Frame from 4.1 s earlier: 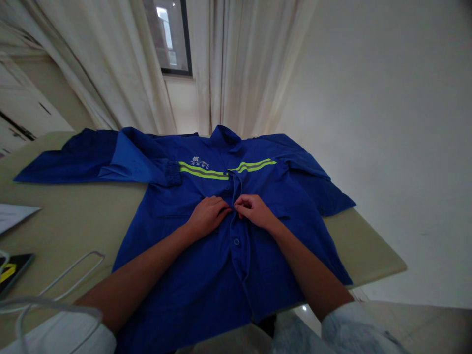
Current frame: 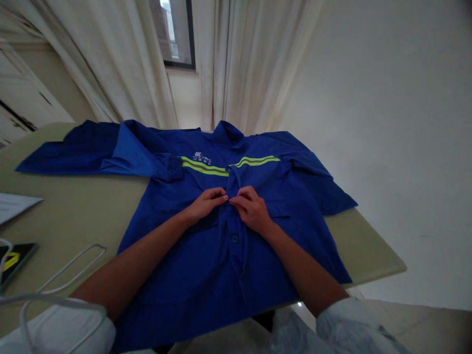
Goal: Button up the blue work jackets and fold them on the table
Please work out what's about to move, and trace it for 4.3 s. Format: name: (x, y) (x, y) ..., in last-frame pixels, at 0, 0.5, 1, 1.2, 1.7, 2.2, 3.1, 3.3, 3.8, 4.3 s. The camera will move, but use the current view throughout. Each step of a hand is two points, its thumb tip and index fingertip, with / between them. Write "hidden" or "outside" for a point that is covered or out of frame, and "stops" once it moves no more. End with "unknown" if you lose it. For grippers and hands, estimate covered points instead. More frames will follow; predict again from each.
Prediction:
left hand: (231, 197)/(224, 201) (231, 199)/(227, 205) (230, 213)/(237, 214) (228, 201)/(234, 192) (229, 190)/(233, 190) (227, 190)/(229, 187) (225, 186)/(228, 185) (226, 185)/(227, 185) (224, 185)/(227, 186) (228, 183)/(227, 184)
right hand: (234, 202)/(229, 203) (227, 207)/(233, 199) (237, 201)/(238, 193) (239, 198)/(237, 193) (244, 193)/(237, 187) (242, 196)/(238, 186) (229, 186)/(227, 185) stops

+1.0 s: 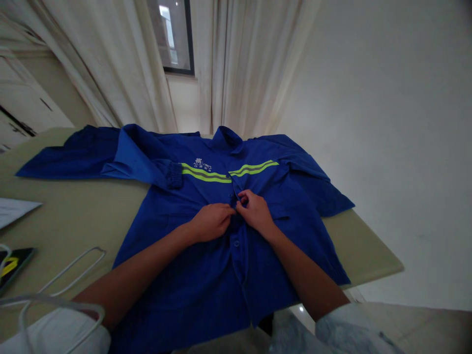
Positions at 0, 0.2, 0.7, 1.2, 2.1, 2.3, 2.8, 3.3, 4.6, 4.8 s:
left hand: (229, 215)/(236, 216) (227, 203)/(234, 195) (228, 193)/(232, 192) (226, 192)/(228, 189) (224, 189)/(227, 187) (225, 187)/(226, 187) (223, 188)/(226, 188) (227, 186)/(226, 187) (225, 185)/(224, 182) (224, 185)/(225, 182)
right hand: (236, 203)/(237, 196) (238, 200)/(236, 196) (243, 195)/(236, 190) (241, 198)/(237, 188) (228, 189)/(227, 188) (228, 188)/(228, 187) (228, 190)/(226, 190) (228, 190)/(227, 187) stops

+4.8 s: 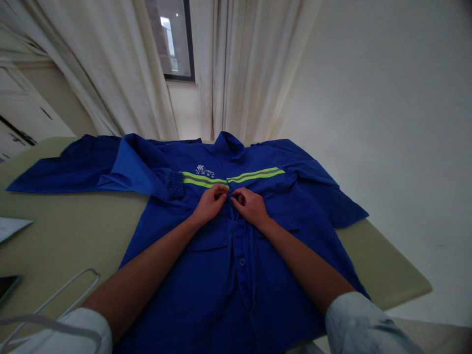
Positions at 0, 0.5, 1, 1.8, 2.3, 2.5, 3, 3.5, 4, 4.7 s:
left hand: (228, 196)/(229, 192) (229, 198)/(228, 194) (228, 198)/(231, 198) (229, 199)/(230, 201) (230, 197)/(230, 200) (229, 198)/(229, 200) (229, 199)/(229, 200) (229, 200)/(230, 198) (227, 201)/(233, 196) (228, 200)/(231, 202)

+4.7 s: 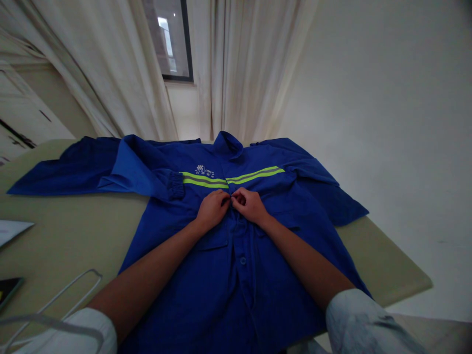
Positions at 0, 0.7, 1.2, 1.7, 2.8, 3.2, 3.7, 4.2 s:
right hand: (231, 200)/(232, 198) (236, 198)/(234, 195) (241, 191)/(241, 193) (234, 199)/(233, 196) stops

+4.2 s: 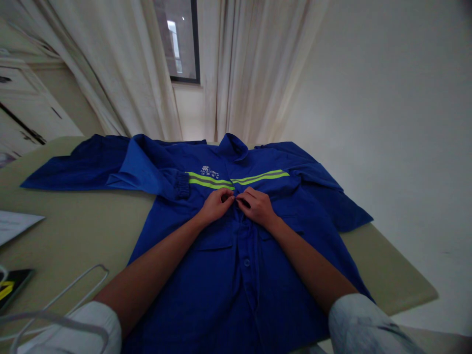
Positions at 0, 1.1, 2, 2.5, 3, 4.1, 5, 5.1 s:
left hand: (234, 197)/(234, 197) (236, 194)/(232, 198) (236, 194)/(232, 200) (236, 195)/(235, 197) (236, 195)/(230, 202) (201, 289)/(209, 256) outside/(242, 336) (232, 347)/(235, 337)
right hand: (238, 199)/(237, 199) (237, 199)/(234, 199) (234, 199)/(237, 199) (236, 200)/(237, 204) (233, 200)/(237, 199) (248, 193)/(244, 190) (268, 301)/(258, 285) (264, 299)/(255, 285)

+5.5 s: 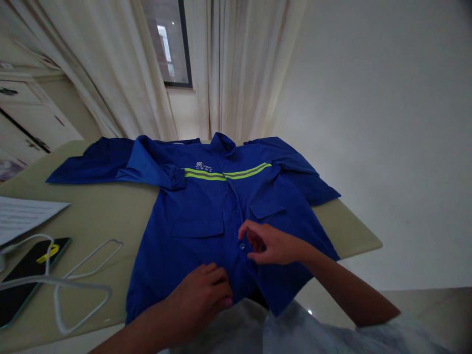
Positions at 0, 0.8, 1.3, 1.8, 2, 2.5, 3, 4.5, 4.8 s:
blue work jacket with yellow reflective stripes: (235, 222) (236, 219) (237, 220) (234, 218) (230, 216) (226, 216) (226, 214) hidden (232, 214)
left hand: (228, 291)/(229, 295) (237, 195)/(234, 182) (239, 194)/(233, 181) (238, 194)/(232, 181) (234, 188)/(232, 182) (159, 165)/(158, 162) (166, 182)/(142, 163) (185, 180)/(181, 174) (179, 176)/(178, 174)
right hand: (249, 261)/(241, 246) (232, 179)/(230, 171) (224, 151)/(231, 135) (224, 160)/(223, 150) (218, 164)/(216, 163) (180, 191)/(180, 156) (202, 131)/(204, 138) unknown

